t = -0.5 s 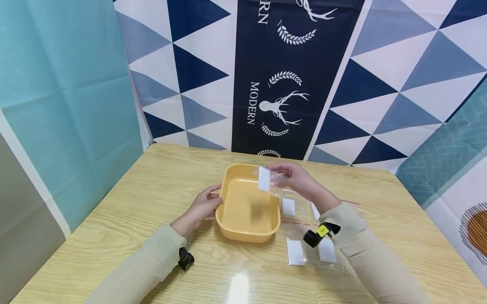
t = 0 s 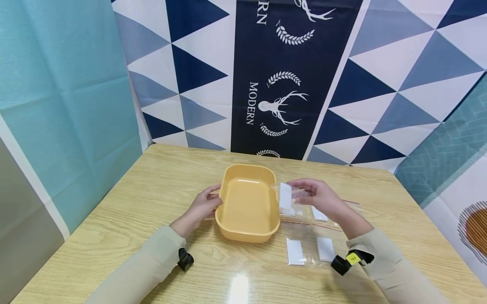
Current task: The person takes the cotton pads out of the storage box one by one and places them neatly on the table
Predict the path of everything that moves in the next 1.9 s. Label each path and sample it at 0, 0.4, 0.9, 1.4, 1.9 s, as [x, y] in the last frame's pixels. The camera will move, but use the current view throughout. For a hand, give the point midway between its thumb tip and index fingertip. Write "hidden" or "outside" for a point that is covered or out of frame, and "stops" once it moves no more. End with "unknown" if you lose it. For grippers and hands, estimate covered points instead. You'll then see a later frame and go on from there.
white cotton pad in clear bag: [286, 196] [308, 206] [333, 225] [356, 240] [367, 254]
right hand: [300, 192] [322, 202] [347, 218] [369, 232] [380, 241]

